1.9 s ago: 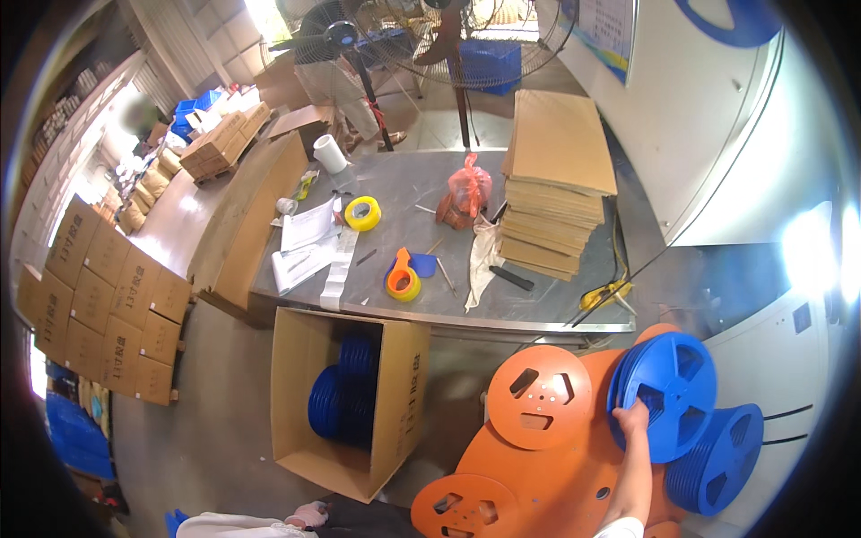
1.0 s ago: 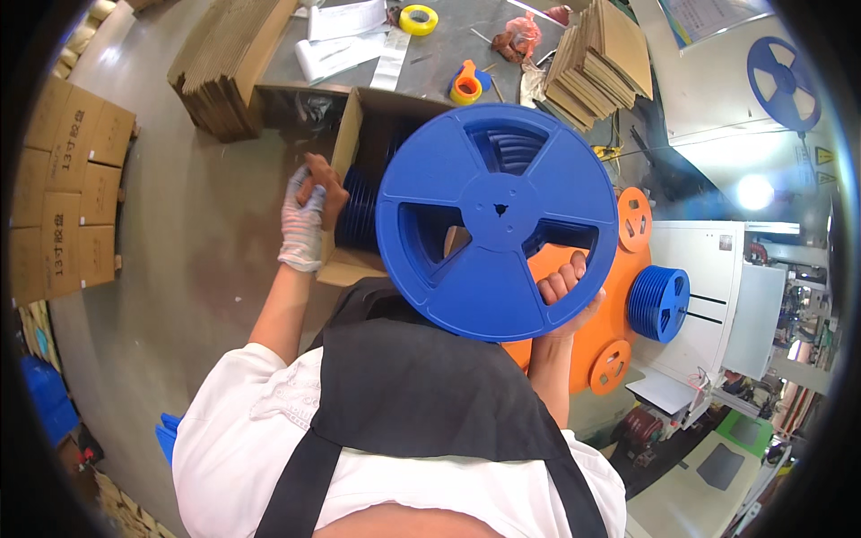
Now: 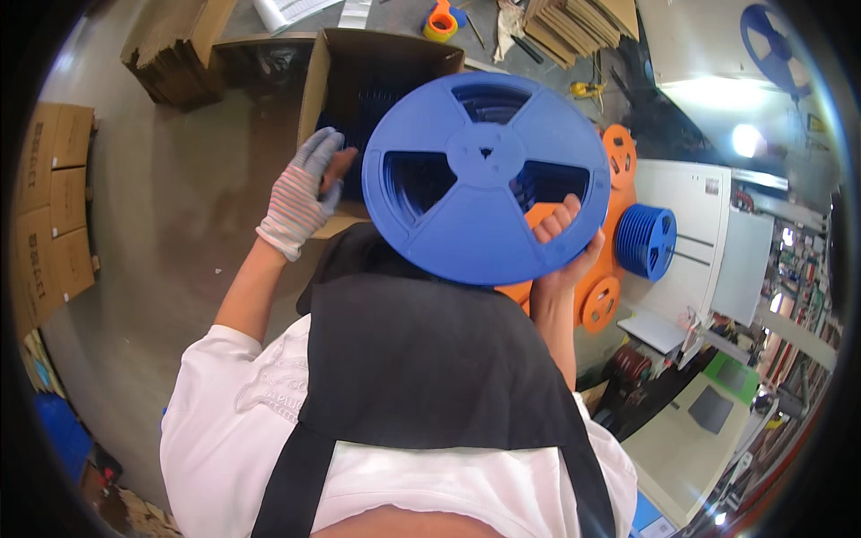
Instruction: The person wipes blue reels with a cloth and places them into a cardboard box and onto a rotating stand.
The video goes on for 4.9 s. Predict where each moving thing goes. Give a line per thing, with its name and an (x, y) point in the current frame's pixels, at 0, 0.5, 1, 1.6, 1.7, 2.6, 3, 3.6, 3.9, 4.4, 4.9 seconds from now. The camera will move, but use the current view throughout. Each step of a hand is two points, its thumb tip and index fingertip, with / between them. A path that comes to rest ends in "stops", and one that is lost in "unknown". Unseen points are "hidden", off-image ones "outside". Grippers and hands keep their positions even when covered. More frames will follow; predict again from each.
brown wiping cloth: (339, 167) (401, 175) (471, 187) (455, 250) (470, 222) (356, 179) (341, 206) (319, 248) (300, 249) (307, 225) (333, 175)
blue plastic reel: (486, 168) (492, 163) (480, 193) (483, 197) (488, 195) (494, 182) (477, 163) (388, 128) (367, 129) (357, 119) (331, 109)
blue plastic reel: hidden hidden hidden hidden hidden hidden hidden (512, 180) (511, 194) (511, 187) (524, 200)
left hand: (333, 180)/(343, 143) (376, 225)/(399, 197) (468, 226)/(492, 215) (452, 265)/(466, 263) (460, 250)/(483, 247) (334, 185)/(357, 148) (361, 217)/(385, 201) (317, 212)/(327, 198) (294, 205)/(305, 191) (301, 184)/(308, 176) (327, 142)/(321, 140)
right hand: (603, 227)/(578, 222) (616, 202)/(592, 205) (598, 235)/(577, 235) (593, 255)/(570, 253) (592, 258)/(570, 256) (610, 253)/(583, 245) (606, 223)/(581, 221) (575, 182)/(551, 177) (580, 204)/(555, 195) (580, 210)/(562, 196) (581, 229)/(566, 217)

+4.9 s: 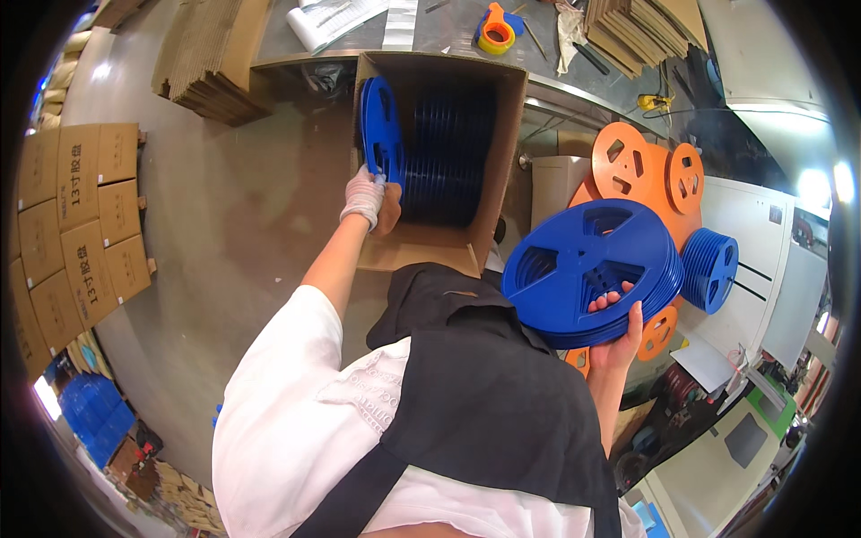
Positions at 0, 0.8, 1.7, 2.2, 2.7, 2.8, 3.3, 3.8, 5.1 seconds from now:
brown wiping cloth: (389, 208) (404, 234) hidden hidden (344, 309) (344, 308) (378, 233) (397, 198) (445, 269)
blue plastic reel: (587, 262) (593, 265) (531, 264) (514, 247) (417, 194) (420, 194) (372, 162) (395, 130) hidden
blue plastic reel: hidden hidden hidden hidden (565, 266) (562, 261) (573, 262) (583, 267) (590, 262)
left hand: (381, 175)/(374, 171) (400, 216)/(395, 194) (408, 277)/(435, 252) (412, 309)/(434, 291) (333, 266)/(348, 248) (334, 262)/(349, 246) (369, 195)/(368, 191) (392, 167)/(388, 160) (473, 272)/(497, 256)
right hand: (640, 302)/(627, 284) (666, 316)/(654, 292) (666, 326)/(634, 300) (667, 259)/(625, 238) (644, 276)/(618, 266) (644, 279)/(617, 267) (644, 294)/(620, 279) (643, 309)/(621, 292) (697, 327)/(672, 292)

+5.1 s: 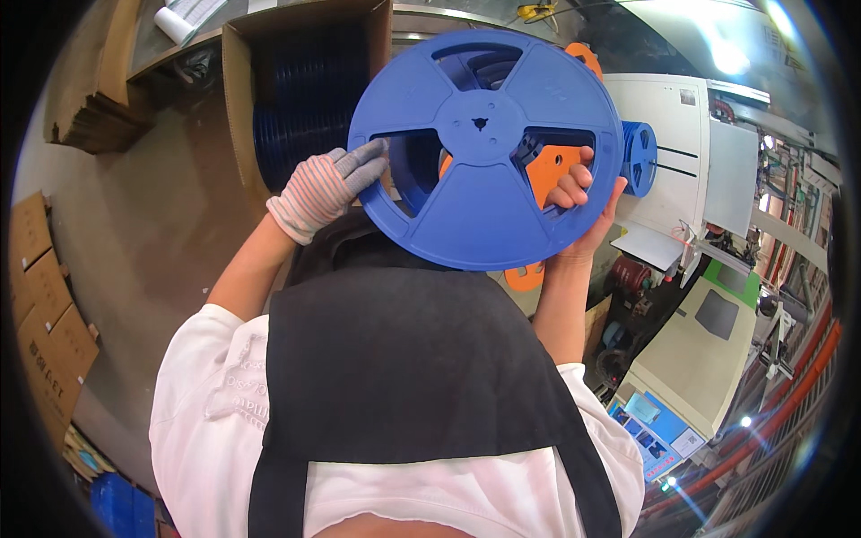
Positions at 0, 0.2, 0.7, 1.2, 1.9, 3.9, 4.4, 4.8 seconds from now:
brown wiping cloth: (336, 196) (351, 208) (289, 236) (299, 232) (415, 138) (261, 246) (255, 237) hidden
blue plastic reel: (482, 139) (427, 81) (341, 81) (404, 141) (413, 151) (314, 133) (298, 126) (252, 126)
blue plastic reel: hidden (511, 145) (496, 160) (481, 127) (502, 137) (477, 177) (466, 164) (472, 161)
left hand: (364, 189)/(382, 163) (343, 185)/(349, 167) (288, 194)/(290, 175) (374, 261)/(386, 243) (409, 178)/(417, 150) (249, 209)/(252, 190) (225, 206)/(229, 188) (243, 164)/(237, 153)
right hand: (627, 180)/(585, 149) (613, 168)/(574, 141) (585, 169)/(548, 151) (573, 156)/(529, 132) (524, 173)/(502, 149) (550, 165)/(530, 163) (546, 169)/(516, 157) (539, 173)/(517, 163)

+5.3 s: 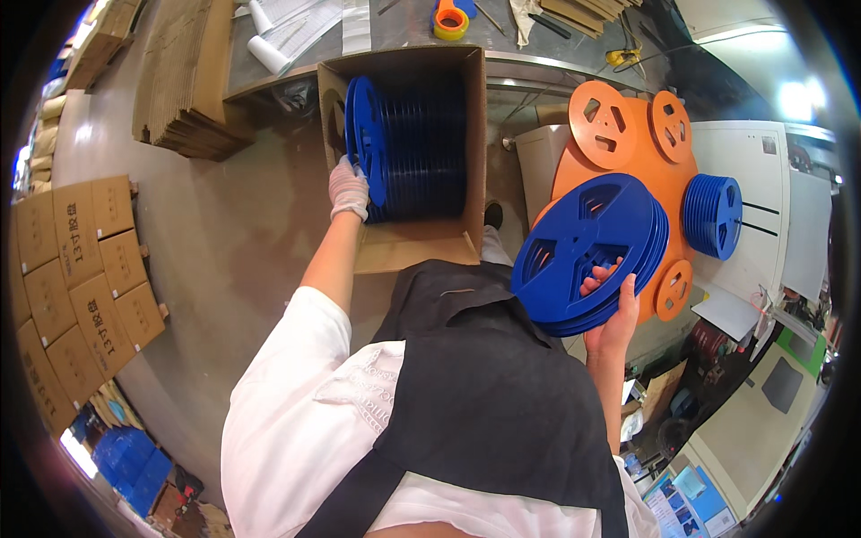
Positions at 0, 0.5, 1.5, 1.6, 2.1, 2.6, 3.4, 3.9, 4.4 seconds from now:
brown wiping cloth: hidden hidden (365, 226) (354, 221) (356, 226) (411, 280) (365, 264) (369, 203) (368, 224)
blue plastic reel: (584, 246) (582, 243) (545, 191) (529, 195) (511, 202) (507, 202) (373, 161) (351, 132) hidden
blue plastic reel: hidden hidden hidden hidden hidden (548, 256) (552, 217) (568, 226) (579, 208)
left hand: (355, 167)/(351, 160) (357, 162)/(354, 154) (353, 218)/(343, 199) (340, 211)/(330, 192) (357, 238)/(348, 202) (393, 264)/(409, 245) (352, 225)/(356, 214) (354, 167)/(348, 163) (358, 206)/(343, 187)
right hand: (635, 274)/(620, 261) (633, 275)/(619, 260) (668, 262)/(649, 233) (662, 261)/(641, 232) (649, 245)/(618, 219) (652, 219)/(613, 199) (625, 226)/(595, 217) (628, 242)/(602, 232) (667, 253)/(631, 225)

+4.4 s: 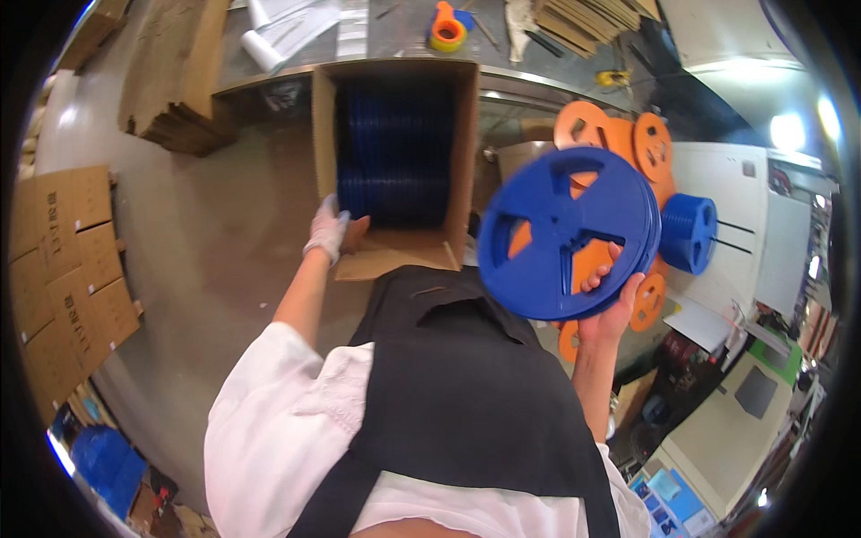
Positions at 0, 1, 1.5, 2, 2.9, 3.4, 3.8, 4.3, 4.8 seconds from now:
brown wiping cloth: (354, 233) (351, 235) (352, 235) (367, 185) (426, 212) (368, 280) (369, 277) (446, 214) (473, 246)
blue plastic reel: (565, 229) (510, 198) (509, 200) (496, 229) (510, 247) (509, 251) (512, 256) (522, 194) (537, 235)
blue plastic reel: hidden hidden hidden hidden hidden hidden hidden (654, 316) (666, 281)
left hand: (345, 214)/(330, 194) (396, 251)/(421, 237) (393, 260)/(418, 246) (375, 209)/(358, 179) (448, 231)/(461, 215) (372, 222)/(375, 200) (390, 235)/(392, 221) (449, 191)/(444, 193) (485, 226)/(488, 205)
right hand: (645, 273)/(613, 246) (642, 249)/(607, 223) (643, 253)/(611, 235) (632, 285)/(600, 288) (641, 303)/(599, 326) (647, 310)/(611, 334) (644, 314)/(606, 326) (658, 334)/(652, 322) (685, 367)/(684, 351)

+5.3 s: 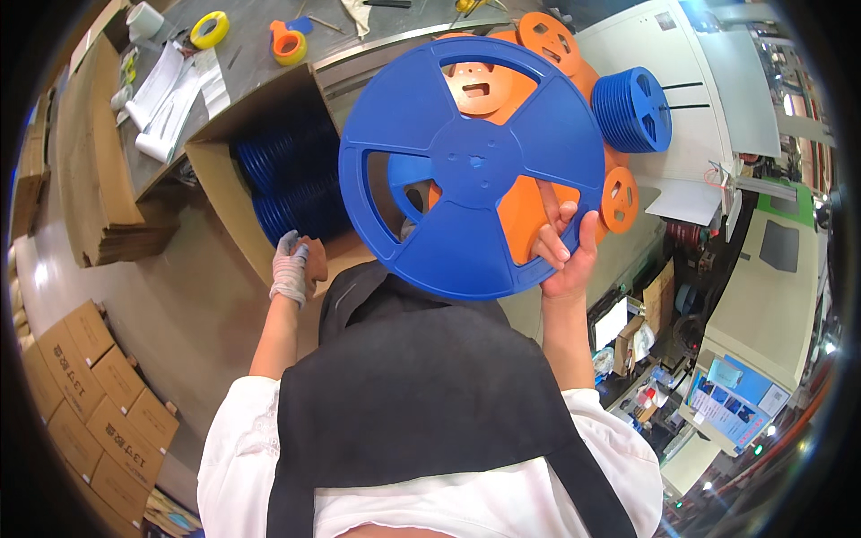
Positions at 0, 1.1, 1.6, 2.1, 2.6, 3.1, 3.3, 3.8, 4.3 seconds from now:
brown wiping cloth: (315, 261) (346, 233) (319, 272) (297, 306) (241, 318) (235, 327) (242, 322) stops
blue plastic reel: (475, 164) (359, 223) (358, 188) (268, 176) (182, 170) (174, 177) (181, 172) (190, 176) (210, 181)
left hand: (305, 246)/(297, 231) (377, 254)/(391, 245) (323, 287)/(322, 244) (267, 272)/(274, 257) (199, 287)/(195, 272) (193, 297)/(189, 282) (201, 292)/(197, 278) (205, 291)/(200, 274) (211, 286)/(212, 271)
right hand: (599, 213)/(571, 207) (488, 217)/(460, 244) (475, 136)/(435, 155) (486, 125)/(455, 123) (433, 162)/(412, 164) (401, 173)/(386, 177) (380, 202)/(366, 209) (386, 211)/(370, 220) (393, 202)/(380, 211)

